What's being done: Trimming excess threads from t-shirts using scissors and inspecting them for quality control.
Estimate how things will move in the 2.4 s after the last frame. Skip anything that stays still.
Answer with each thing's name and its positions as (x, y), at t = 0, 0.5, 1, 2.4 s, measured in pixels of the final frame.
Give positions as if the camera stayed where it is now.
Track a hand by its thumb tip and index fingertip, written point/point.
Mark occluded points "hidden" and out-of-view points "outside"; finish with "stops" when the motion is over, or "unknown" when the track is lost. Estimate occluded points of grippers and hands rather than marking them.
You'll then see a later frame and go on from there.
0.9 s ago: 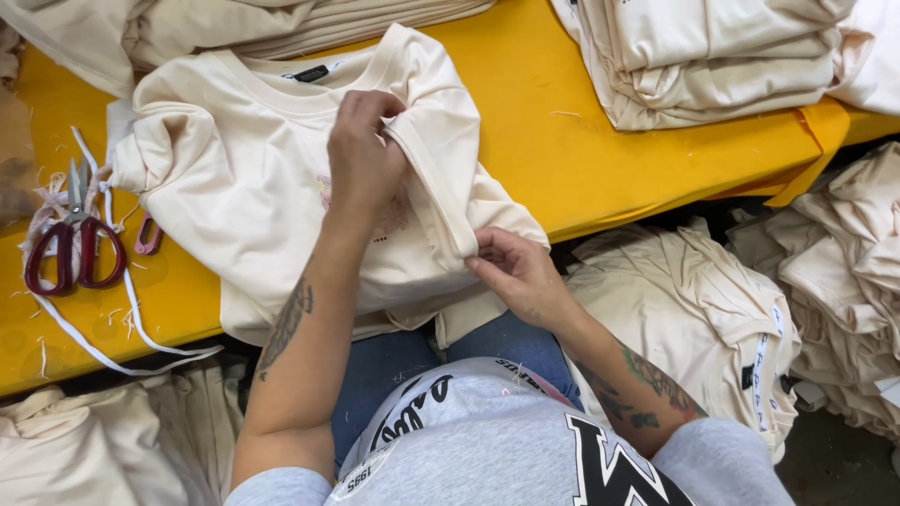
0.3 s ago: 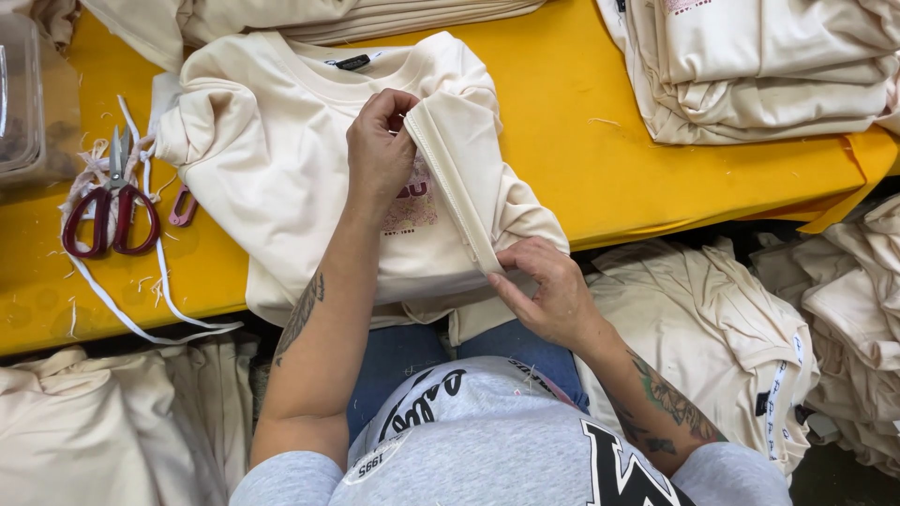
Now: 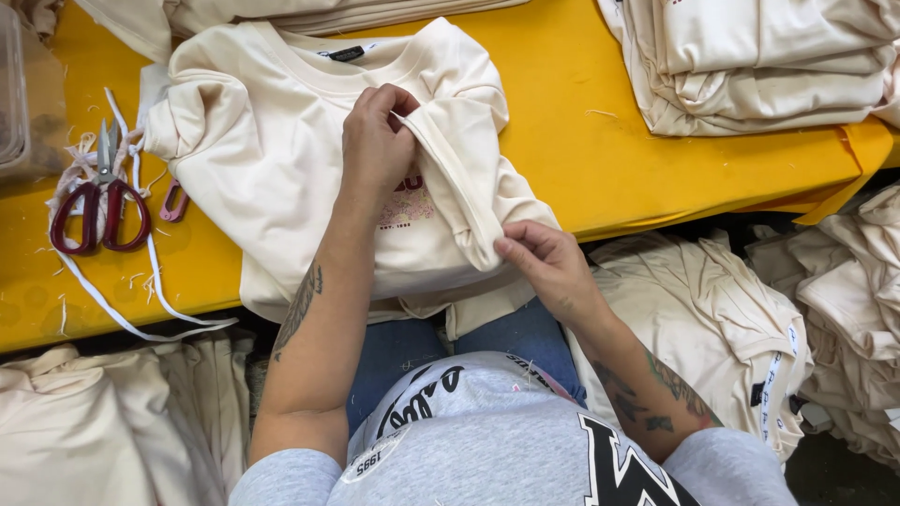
left hand: (409, 125)/(416, 115) (460, 231)/(454, 205) (452, 218)/(455, 189) (472, 175)/(473, 176)
right hand: (497, 245)/(488, 244) (490, 191)/(479, 189) (526, 119)/(513, 103) (510, 190)/(523, 155)

